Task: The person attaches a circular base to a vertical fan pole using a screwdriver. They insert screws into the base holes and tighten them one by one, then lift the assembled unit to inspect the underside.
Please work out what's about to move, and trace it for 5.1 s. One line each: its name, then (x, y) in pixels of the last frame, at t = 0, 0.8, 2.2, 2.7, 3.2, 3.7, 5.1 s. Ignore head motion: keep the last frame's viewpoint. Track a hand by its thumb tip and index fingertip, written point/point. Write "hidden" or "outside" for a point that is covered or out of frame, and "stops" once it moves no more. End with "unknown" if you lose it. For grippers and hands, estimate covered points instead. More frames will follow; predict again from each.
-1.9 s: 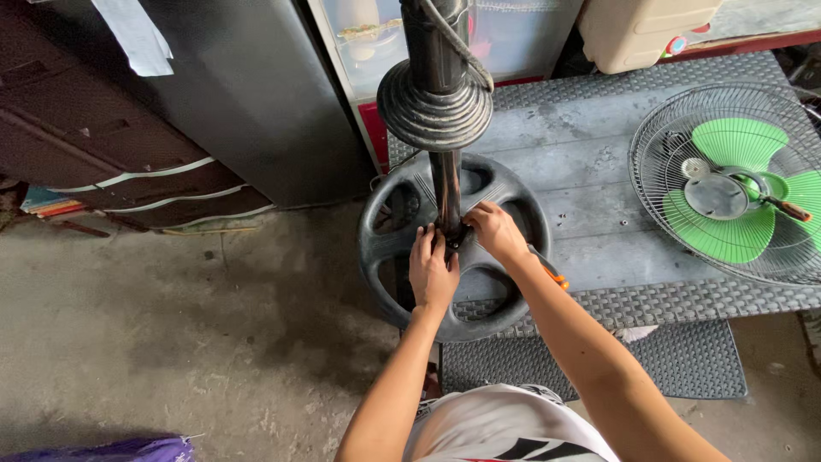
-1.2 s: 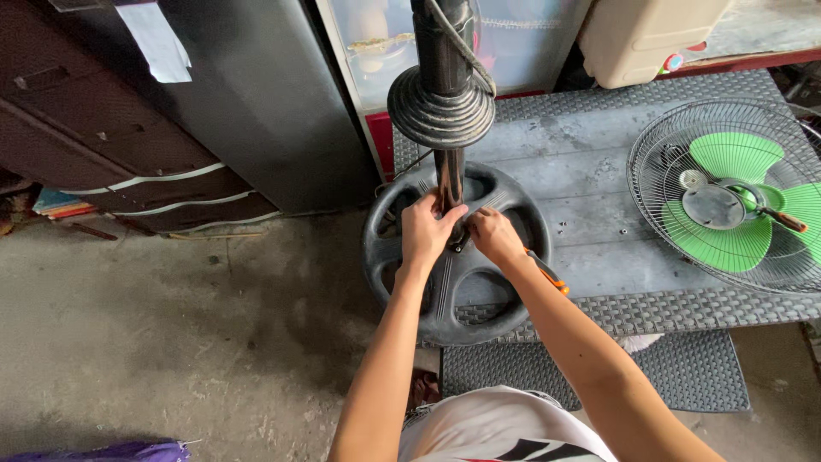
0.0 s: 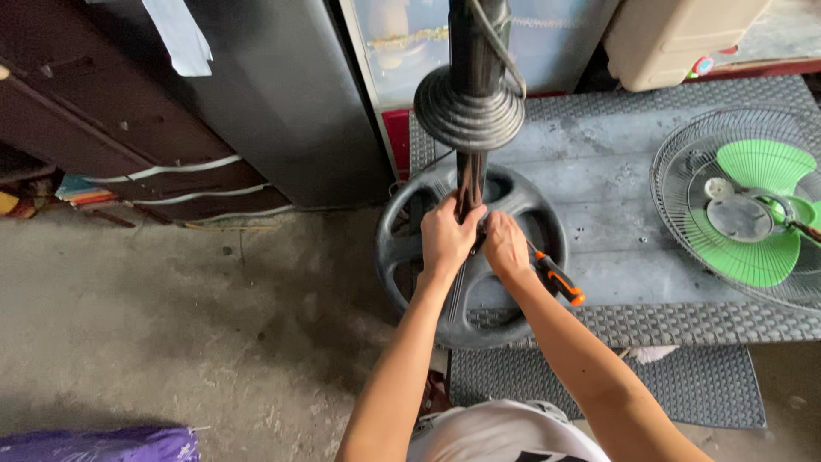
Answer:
orange and black screwdriver: (553, 272) (553, 272) (590, 217) (540, 216) (534, 211) (519, 210) (613, 268)
left hand: (483, 201)/(470, 191) (487, 202)/(473, 193) (461, 255)/(447, 224) (464, 252)/(444, 222) (483, 195)/(465, 187) (487, 194)/(466, 184) (479, 173)/(471, 191)
right hand: (491, 229)/(491, 223) (487, 232)/(488, 229) (590, 213)/(601, 208) (540, 209)/(563, 196) (531, 207)/(552, 188) (514, 208)/(530, 186) (527, 286)/(565, 281)

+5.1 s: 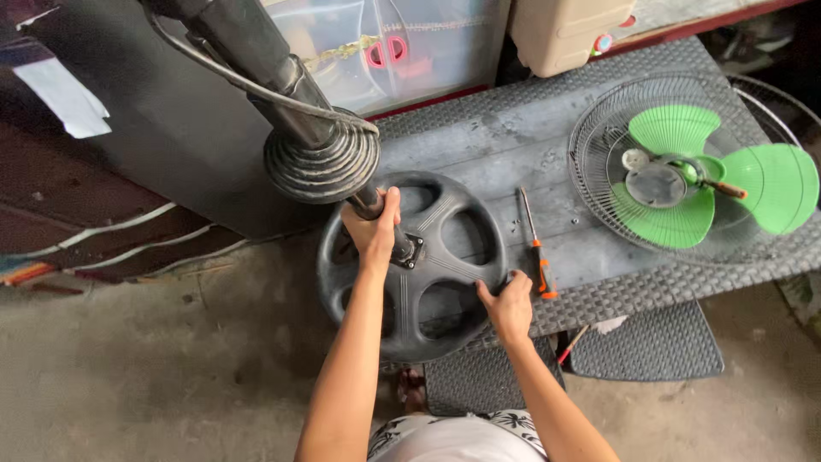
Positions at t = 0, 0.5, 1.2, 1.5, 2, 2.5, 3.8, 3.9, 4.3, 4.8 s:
black fan stand with round base: (404, 249) (401, 249) (401, 257) (444, 245) (544, 217) (627, 178) (686, 186) (687, 170) (685, 171) (666, 163)
left hand: (394, 186)/(390, 205) (392, 183)/(387, 200) (374, 184)/(372, 209) (383, 161)/(377, 179) (418, 133)/(416, 157) (432, 111)/(432, 137) (518, 149)/(532, 158) (522, 140)/(542, 155) (540, 146)/(558, 162) (522, 245)/(521, 246)
right hand: (477, 283)/(513, 272) (463, 314)/(505, 305) (495, 294)/(497, 296) (548, 291)/(544, 279) (686, 297)/(702, 278) (754, 295)/(814, 270) (806, 233)/outside (820, 196)/outside (785, 232)/outside (547, 272)/(559, 274)

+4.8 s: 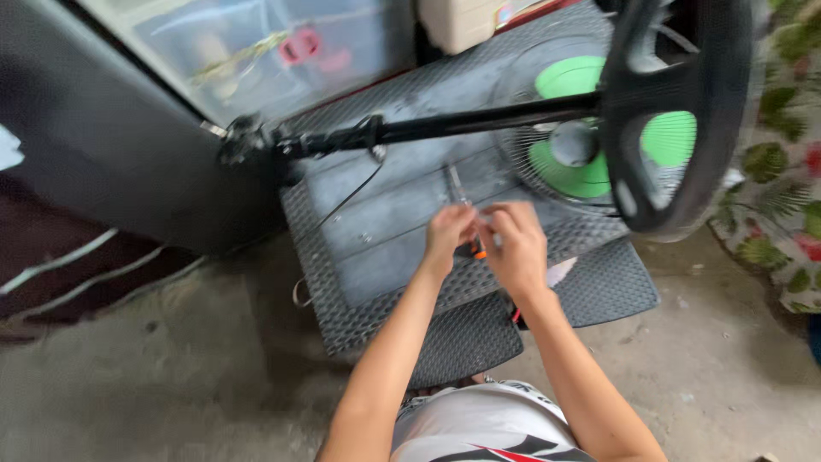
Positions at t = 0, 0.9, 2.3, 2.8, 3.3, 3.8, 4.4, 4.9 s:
left hand: (468, 210)/(469, 212) (360, 237)/(360, 231) (525, 205)/(537, 206) (663, 165)/(646, 170) (755, 153)/(743, 155) (780, 107)/(775, 108) (618, 73)/(607, 78) (661, 71)/(652, 77)
right hand: (481, 223)/(491, 223) (387, 248)/(386, 242) (637, 200)/(660, 191) (622, 149)/(618, 138) (619, 136)/(614, 131) (618, 104)/(625, 98) (604, 98)/(608, 93) (596, 109)/(599, 99)

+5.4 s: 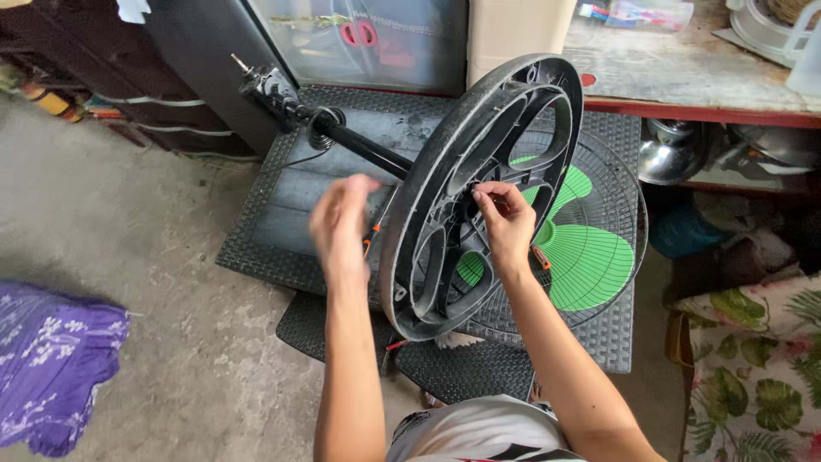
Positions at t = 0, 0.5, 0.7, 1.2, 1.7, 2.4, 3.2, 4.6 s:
left hand: (359, 172)/(373, 179) (452, 234)/(431, 237) (451, 222)/(424, 232) (463, 240)/(440, 245) (469, 226)/(459, 197) (473, 230)/(472, 213) (450, 265)/(457, 267) (472, 231)/(458, 203)

